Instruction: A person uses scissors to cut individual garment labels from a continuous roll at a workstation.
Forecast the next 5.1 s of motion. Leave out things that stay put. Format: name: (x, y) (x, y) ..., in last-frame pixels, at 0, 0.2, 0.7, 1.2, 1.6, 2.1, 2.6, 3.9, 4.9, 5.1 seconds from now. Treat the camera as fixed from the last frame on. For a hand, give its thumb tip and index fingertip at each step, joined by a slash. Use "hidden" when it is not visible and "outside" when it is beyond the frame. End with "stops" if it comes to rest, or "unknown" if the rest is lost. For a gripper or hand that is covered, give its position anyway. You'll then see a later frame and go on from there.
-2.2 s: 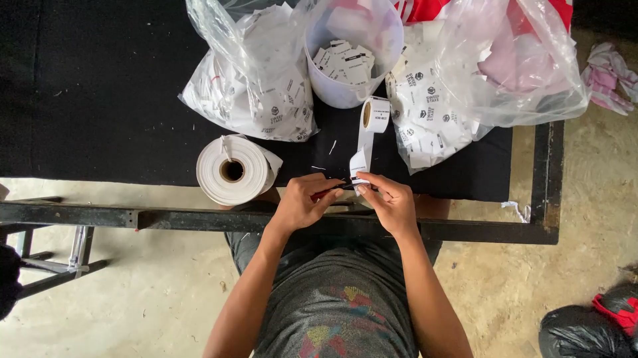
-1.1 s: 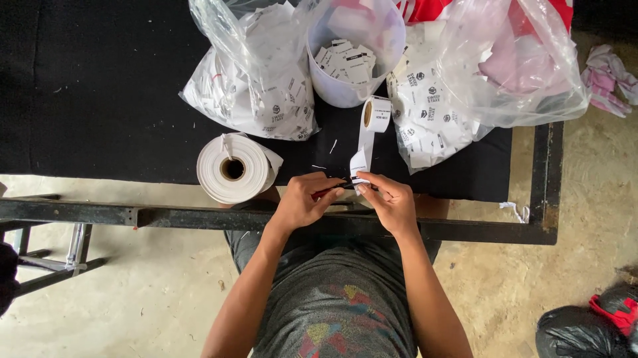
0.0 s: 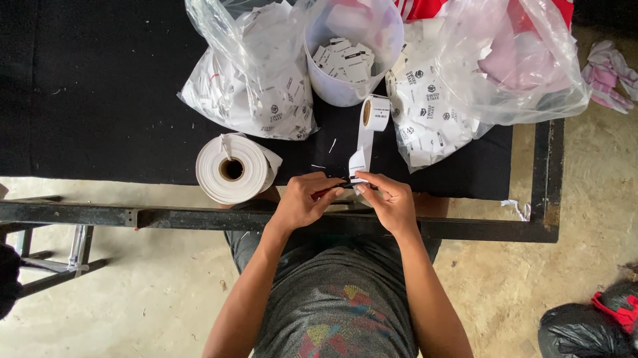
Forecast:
left hand: (340, 190)/(343, 182) (341, 190)/(343, 182) (341, 191)/(344, 182) (341, 191)/(343, 183) (340, 190)/(342, 182) (344, 192)/(346, 182) (335, 184)/(348, 177) (352, 194)/(347, 185) (347, 196)/(345, 184) (347, 196)/(344, 187)

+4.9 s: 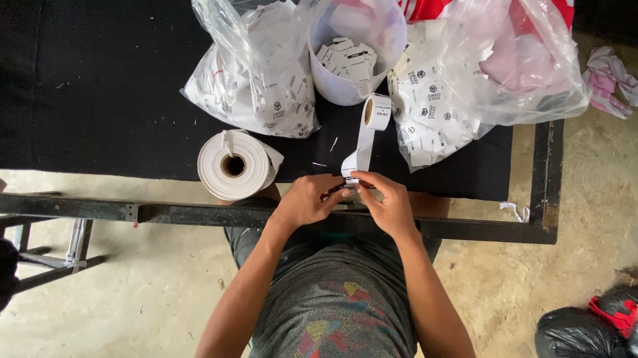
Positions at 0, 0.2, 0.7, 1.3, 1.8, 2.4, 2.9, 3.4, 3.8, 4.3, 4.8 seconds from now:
left hand: (347, 194)/(345, 183) (346, 194)/(344, 185) (347, 193)/(341, 194) stops

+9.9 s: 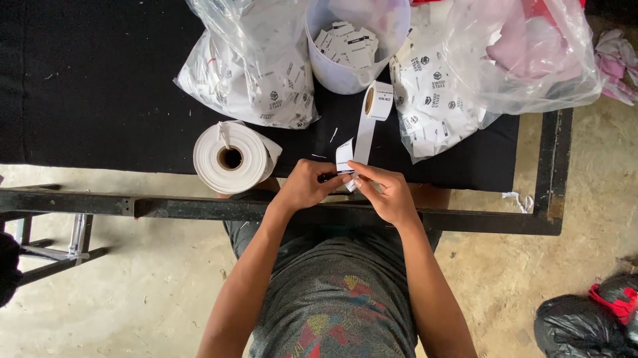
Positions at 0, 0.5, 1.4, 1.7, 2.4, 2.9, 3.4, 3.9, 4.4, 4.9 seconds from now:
red and green thread snips: (328, 177) (328, 176) (337, 154) (342, 146) (342, 152) stops
cut white garment label: hidden hidden (371, 147) (369, 149) (358, 158) (356, 163) (348, 170) (352, 172) (353, 167) (345, 30)
left hand: (343, 179)/(339, 185) (346, 177)/(341, 182) (351, 150)/(337, 136) (356, 147)/(336, 131) (357, 166)/(356, 167) (358, 175)/(352, 172) (353, 168)/(351, 174) (333, 153)/(340, 158) (356, 167)/(352, 172) (356, 34)/(353, 30)
right hand: (354, 179)/(349, 160) (355, 181)/(351, 159) (372, 169)/(381, 143) (370, 170)/(378, 143) (364, 173)/(364, 158) (353, 187)/(361, 153) (353, 183)/(352, 181) (358, 175)/(357, 181) (360, 172)/(357, 176) (370, 167)/(362, 167)

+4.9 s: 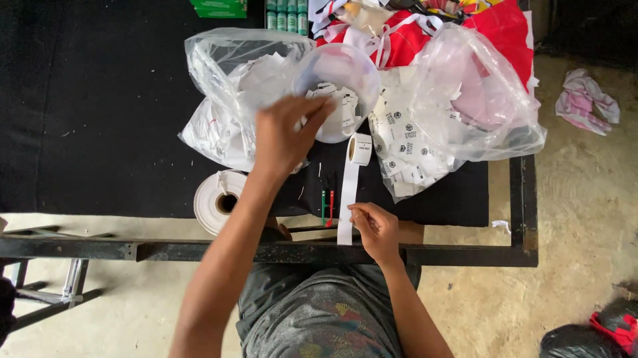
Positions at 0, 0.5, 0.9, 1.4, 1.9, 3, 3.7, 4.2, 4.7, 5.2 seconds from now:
red and green thread snips: (327, 200) (327, 200) (329, 202) (331, 203) (319, 210) (330, 214) (330, 213) (329, 212) (329, 216) (376, 214)
left hand: (333, 105)/(330, 102) (340, 106)/(347, 105) (334, 101)/(333, 99) (306, 199)/(312, 196) (306, 198)/(310, 190) (310, 196)/(315, 197) (307, 200)/(312, 198) (307, 198)/(311, 198) (311, 200)/(320, 205) (324, 207)/(323, 210)
right hand: (355, 208)/(348, 209) (356, 211)/(348, 210) (326, 223)/(331, 214) (336, 221)/(336, 220) (332, 228)/(331, 226) (355, 223)/(349, 233) (357, 216)/(348, 214) (353, 218)/(346, 214) (335, 222)/(337, 206) (368, 215)/(375, 212)

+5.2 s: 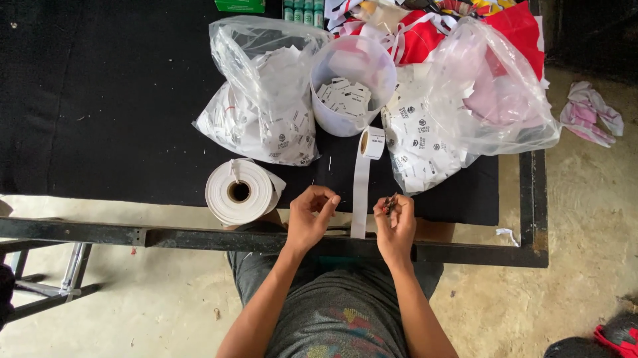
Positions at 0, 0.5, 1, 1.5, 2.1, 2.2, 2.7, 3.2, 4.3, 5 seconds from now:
red and green thread snips: (389, 205) (387, 200) (388, 200) (387, 195) (386, 178) (387, 181) (392, 190) stops
left hand: (337, 196)/(336, 199) (339, 199)/(341, 223) (356, 225)/(352, 222) (355, 218)/(350, 222) (341, 222)/(353, 223) (342, 222)/(351, 226) (342, 219)/(352, 199) (347, 216)/(355, 196) (351, 210)/(355, 205) (351, 211)/(354, 206)
right hand: (379, 207)/(387, 204) (380, 206)/(389, 196) (381, 203)/(389, 194) (382, 198)/(395, 183) (380, 198)/(383, 183) (378, 199)/(381, 183) (368, 220)/(363, 202) (364, 211)/(360, 204) (358, 210)/(356, 205) (358, 211)/(356, 206)

